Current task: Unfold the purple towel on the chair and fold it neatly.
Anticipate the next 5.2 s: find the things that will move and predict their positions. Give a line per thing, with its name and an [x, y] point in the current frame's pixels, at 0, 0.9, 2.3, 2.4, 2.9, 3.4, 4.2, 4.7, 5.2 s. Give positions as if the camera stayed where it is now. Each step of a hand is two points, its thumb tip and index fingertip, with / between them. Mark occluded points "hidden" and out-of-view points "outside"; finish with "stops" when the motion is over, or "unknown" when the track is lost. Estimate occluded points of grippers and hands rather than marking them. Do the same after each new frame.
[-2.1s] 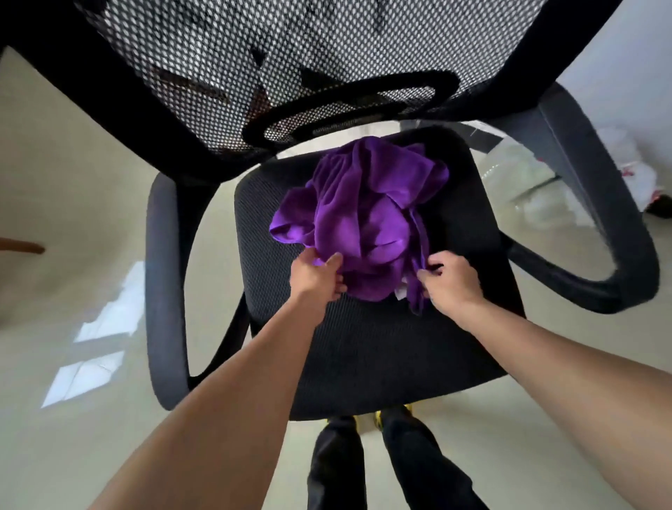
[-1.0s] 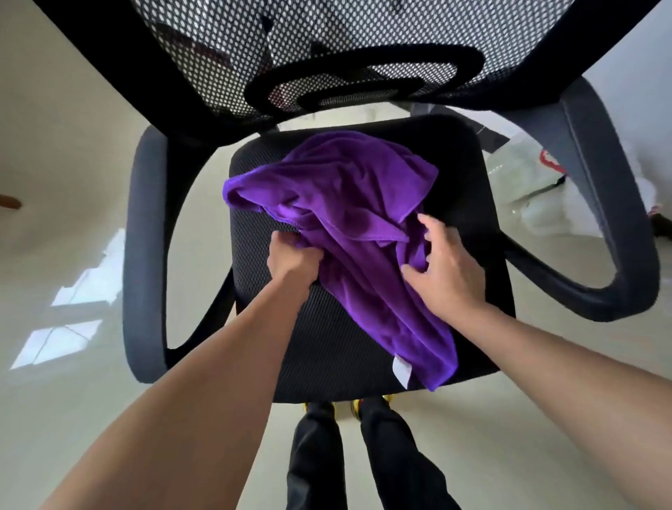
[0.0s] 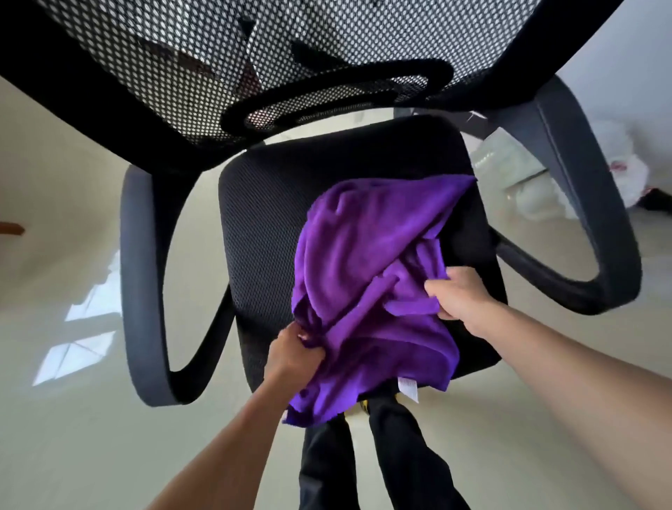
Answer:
purple towel: [370, 289] [357, 275] [362, 293] [363, 291] [359, 275] [354, 270] [357, 267] stops
left hand: [322, 353]/[315, 343] [323, 244]/[308, 256] [288, 212]/[289, 198] [271, 195]/[274, 196] [265, 201]/[257, 209] [275, 232]/[262, 252] [257, 159]/[246, 167] [287, 243]/[271, 214] [299, 337]/[289, 352]
right hand: [425, 289]/[426, 290] [421, 245]/[435, 251] [416, 192]/[430, 194] [428, 178]/[441, 182] [426, 186]/[439, 194] [431, 221]/[448, 238] [425, 121]/[434, 125] [424, 223]/[430, 192] [467, 296]/[472, 289]

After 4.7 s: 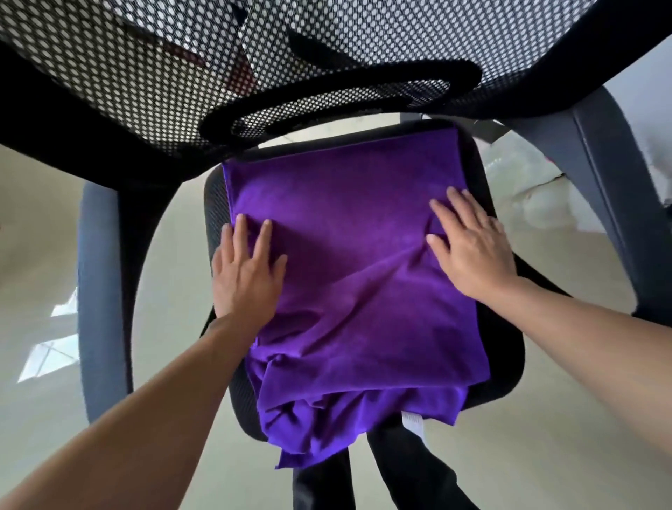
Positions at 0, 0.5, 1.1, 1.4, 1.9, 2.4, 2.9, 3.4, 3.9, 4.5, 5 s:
purple towel: [357, 284] [359, 286] [360, 285] [364, 284] [368, 286] [365, 299] [386, 420] outside outside [375, 349] [367, 282]
left hand: [280, 258]/[263, 226] [292, 364]/[280, 382] [268, 351]/[261, 359] [269, 360]/[252, 350] [257, 412]/[250, 400] [302, 445]/[300, 461] outside outside outside [219, 307]/[224, 302] [225, 189]/[232, 196]
right hand: [432, 240]/[439, 205] [477, 322]/[483, 314] [474, 335]/[479, 322] [495, 316]/[494, 310] [530, 372]/[527, 367] [482, 421]/[494, 435] outside outside outside [527, 249]/[523, 248] [455, 136]/[460, 158]

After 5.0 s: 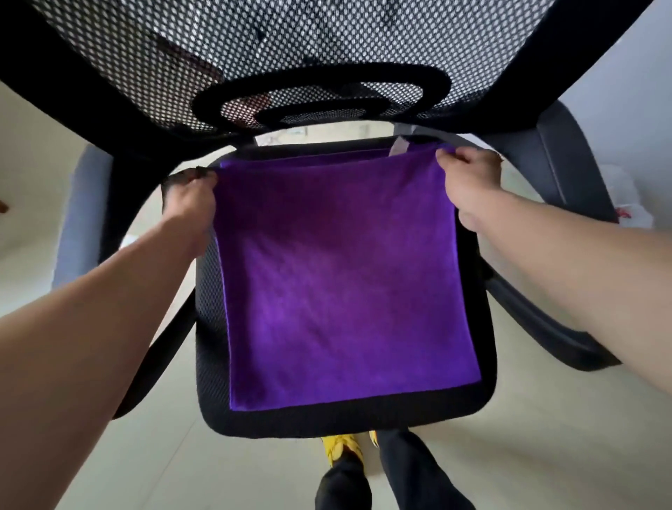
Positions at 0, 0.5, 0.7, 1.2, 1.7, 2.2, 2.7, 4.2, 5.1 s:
purple towel: [344, 279] [345, 272] [344, 275] [341, 267] [338, 272] [339, 279] [344, 327] [340, 269] [338, 269]
left hand: [218, 176]/[223, 182] [223, 156]/[228, 162] [229, 158]/[223, 162] [280, 340]/[276, 316] [255, 367]/[243, 386] [259, 389]/[236, 399] [221, 423]/[213, 428] [278, 234]/[280, 230] [249, 326]/[248, 322]
right hand: [437, 148]/[442, 170] [435, 136]/[436, 161] [427, 138]/[433, 157] [415, 311]/[415, 289] [452, 349]/[459, 368] [457, 368]/[465, 375] [492, 404]/[506, 395] [358, 218]/[355, 212] [444, 271]/[462, 269]

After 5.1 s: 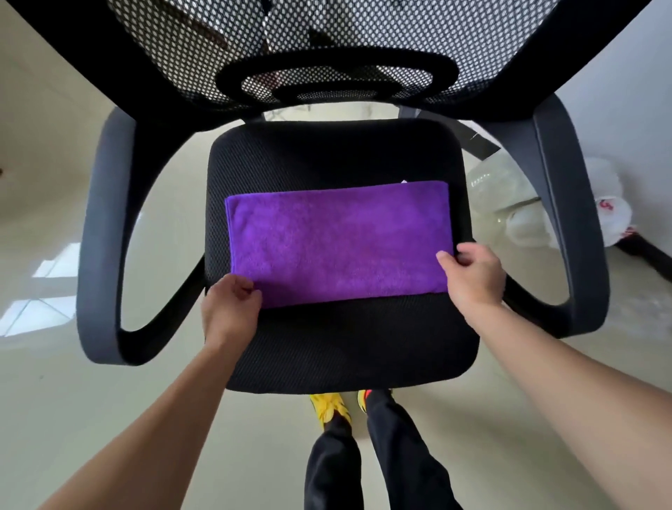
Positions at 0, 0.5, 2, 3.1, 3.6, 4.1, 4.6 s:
purple towel: [340, 244] [345, 244] [289, 241] [324, 264] [326, 269] [365, 254] [345, 263]
left hand: [255, 293]/[254, 290] [267, 294]/[259, 260] [260, 259]/[269, 243] [296, 222]/[324, 236] [304, 232]/[304, 218] [321, 221]/[332, 216] [355, 192]/[344, 205]
right hand: [438, 251]/[454, 250] [424, 239]/[433, 226] [303, 262]/[296, 262] [326, 274]/[337, 230] [340, 301]/[360, 256] [391, 254]/[412, 258] [395, 305]/[390, 281]

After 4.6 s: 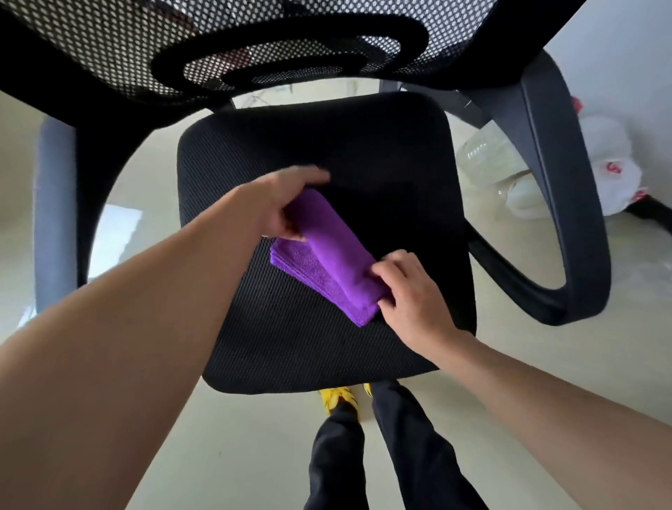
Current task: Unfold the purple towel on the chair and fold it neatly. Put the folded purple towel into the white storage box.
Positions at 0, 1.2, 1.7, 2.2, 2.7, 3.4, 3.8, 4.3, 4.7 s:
purple towel: [328, 258] [345, 278] [332, 320] outside hidden hidden hidden hidden outside
left hand: [331, 181]/[322, 195] [295, 272]/[317, 221] [282, 311]/[287, 292] outside/[480, 475] unknown
right hand: [384, 298]/[376, 273] [387, 330]/[364, 292] [360, 346]/[377, 327] outside unknown

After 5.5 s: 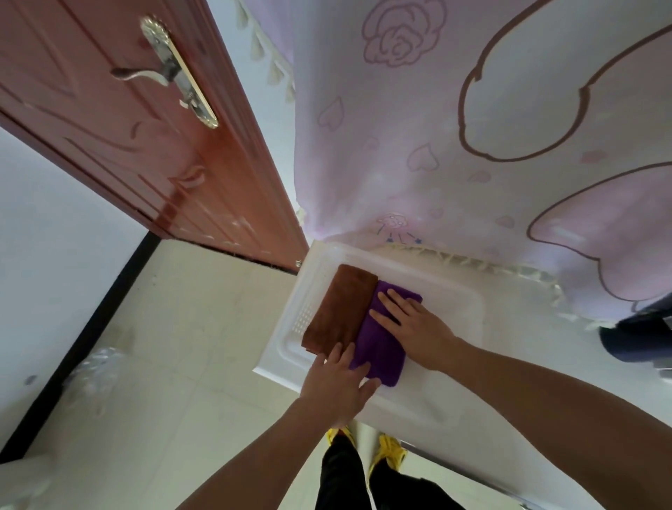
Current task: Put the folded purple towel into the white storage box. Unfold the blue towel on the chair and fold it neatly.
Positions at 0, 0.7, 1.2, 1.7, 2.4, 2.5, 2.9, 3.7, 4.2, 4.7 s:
purple towel: [384, 336] [380, 383] hidden hidden hidden hidden hidden hidden hidden hidden
left hand: [381, 379]/[373, 361] [218, 417]/[218, 398] outside unknown
right hand: [395, 337]/[372, 306] [298, 343]/[303, 339] outside unknown

